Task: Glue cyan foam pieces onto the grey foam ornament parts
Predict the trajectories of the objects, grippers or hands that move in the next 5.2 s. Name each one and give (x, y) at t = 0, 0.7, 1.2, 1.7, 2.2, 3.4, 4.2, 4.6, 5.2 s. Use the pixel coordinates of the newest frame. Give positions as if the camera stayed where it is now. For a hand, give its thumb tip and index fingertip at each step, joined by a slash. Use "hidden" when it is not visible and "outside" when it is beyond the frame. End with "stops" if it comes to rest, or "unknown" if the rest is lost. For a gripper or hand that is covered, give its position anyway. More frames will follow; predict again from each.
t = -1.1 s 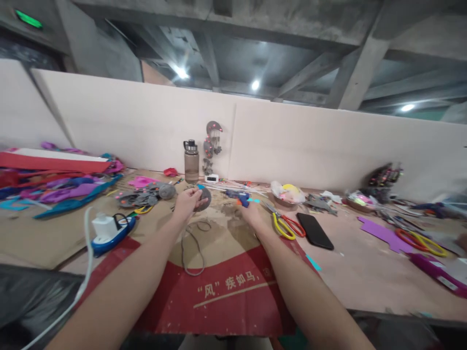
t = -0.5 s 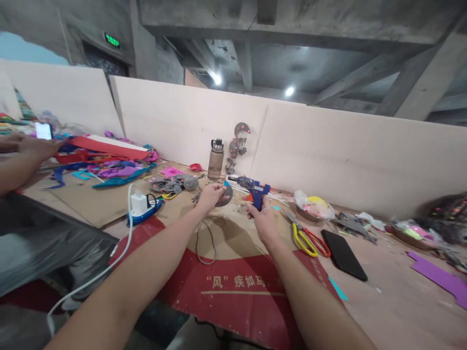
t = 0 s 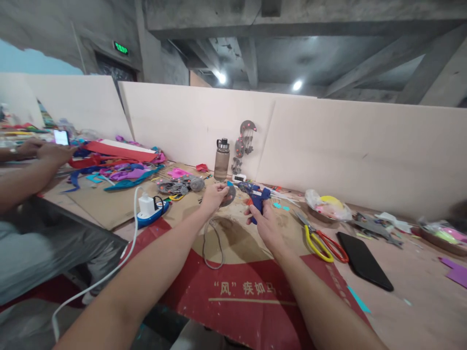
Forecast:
blue hot glue gun: (255, 194) (251, 195) (253, 195) (259, 194) (261, 209) (279, 216) stops
grey foam crescent ornament with cyan tip and string: (228, 194) (230, 195) (231, 194) (231, 193) (237, 193) (242, 198) (245, 200) (245, 202) (244, 204)
left hand: (232, 187)/(230, 190) (232, 189)/(232, 190) (233, 190)/(232, 192) (234, 189)/(232, 191) (239, 191)/(238, 193) (246, 194)/(244, 195) (248, 197)/(244, 196) (249, 199)/(245, 197) (247, 202)/(245, 201)
right hand: (251, 204)/(251, 200) (248, 207)/(249, 205) (249, 207)/(250, 203) (254, 205)/(256, 202) (265, 204)/(271, 206) (251, 197)/(248, 199) (254, 196)/(251, 195) (254, 198)/(252, 199) (254, 201)/(254, 202)

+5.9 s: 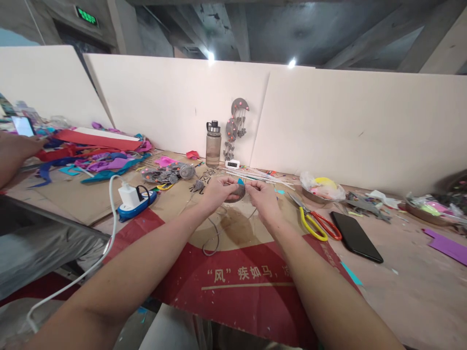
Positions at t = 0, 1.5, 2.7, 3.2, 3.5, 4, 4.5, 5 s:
left hand: (241, 186)/(239, 187) (244, 193)/(240, 193) (248, 201)/(242, 193) (249, 195)/(243, 190) (249, 191)/(243, 189) (244, 180)/(239, 184) (237, 177)/(232, 182) (243, 182)/(238, 185)
right hand: (245, 184)/(244, 188) (243, 193)/(249, 195) (244, 189)/(253, 196) (245, 187)/(246, 188) (245, 187)/(245, 187) (246, 188)/(241, 185) (242, 189)/(241, 186) (248, 186)/(246, 185)

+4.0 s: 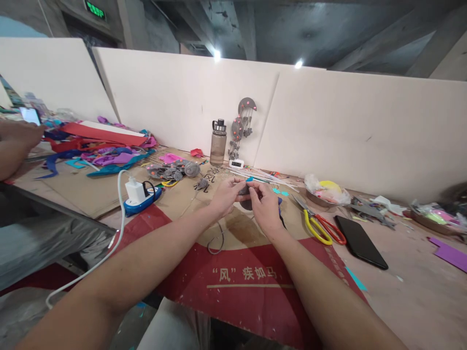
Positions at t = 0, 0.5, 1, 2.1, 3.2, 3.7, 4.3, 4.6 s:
right hand: (252, 188)/(247, 185) (248, 189)/(247, 186) (254, 186)/(252, 185) (253, 186)/(251, 189) (253, 186)/(251, 188) (252, 186)/(251, 187) (255, 185)/(260, 185) (254, 187)/(255, 183)

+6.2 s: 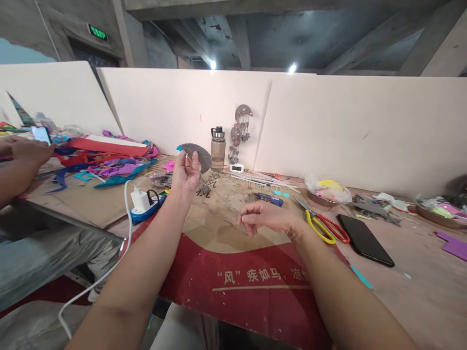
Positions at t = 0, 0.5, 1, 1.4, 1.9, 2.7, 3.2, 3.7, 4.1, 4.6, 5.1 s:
blue hot glue gun: (270, 199) (270, 199) (270, 199) hidden hidden hidden (266, 174) (256, 179) (253, 181) (255, 181) (268, 195)
grey foam crescent ornament with cyan tip and string: (198, 156) (203, 157) (243, 182) (245, 188) (249, 190) (219, 172) (224, 175) (228, 177) (229, 178) stops
left hand: (184, 153)/(182, 152) (193, 149)/(192, 154) (244, 181)/(246, 178) (251, 183)/(250, 184) (254, 187)/(252, 188) (218, 164)/(216, 166) (225, 167)/(223, 169) (231, 171)/(229, 172) stops
right hand: (242, 220)/(241, 226) (249, 207)/(252, 211) (245, 188)/(252, 186) (257, 187)/(257, 187) (258, 186)/(256, 189) unknown

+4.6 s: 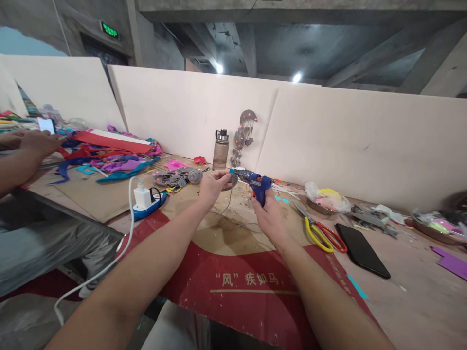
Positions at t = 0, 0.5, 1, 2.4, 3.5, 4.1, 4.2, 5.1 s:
blue hot glue gun: (258, 185) (269, 200) (279, 210) hidden hidden hidden hidden hidden
grey foam crescent ornament with cyan tip and string: (231, 180) (234, 182) (245, 188) (248, 196) (247, 197) (249, 199) (250, 199) (253, 201)
left hand: (234, 174)/(232, 174) (237, 176)/(234, 177) (246, 188)/(247, 185) (253, 190)/(251, 191) (251, 191)/(247, 194) (253, 191)/(248, 192) (254, 191)/(250, 194) (257, 195)/(254, 194)
right hand: (254, 198)/(253, 188) (270, 205)/(276, 204) (246, 192)/(253, 191) unknown

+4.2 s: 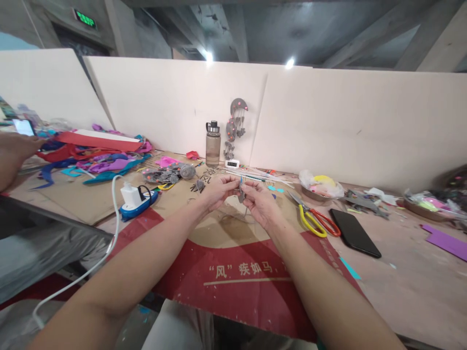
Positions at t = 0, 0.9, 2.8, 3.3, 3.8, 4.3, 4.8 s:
blue hot glue gun: hidden hidden (268, 171) (273, 168) (260, 173) (248, 178) (248, 179)
grey foam crescent ornament with cyan tip and string: (241, 191) (245, 192) (224, 177) (220, 174) (227, 180) stops
left hand: (244, 182)/(241, 185) (248, 186)/(246, 186) (217, 166)/(215, 169) (213, 164)/(212, 168) (224, 170)/(222, 174) stops
right hand: (241, 186)/(248, 184) (243, 185)/(250, 186) (260, 186)/(263, 178) (261, 180)/(264, 176) unknown

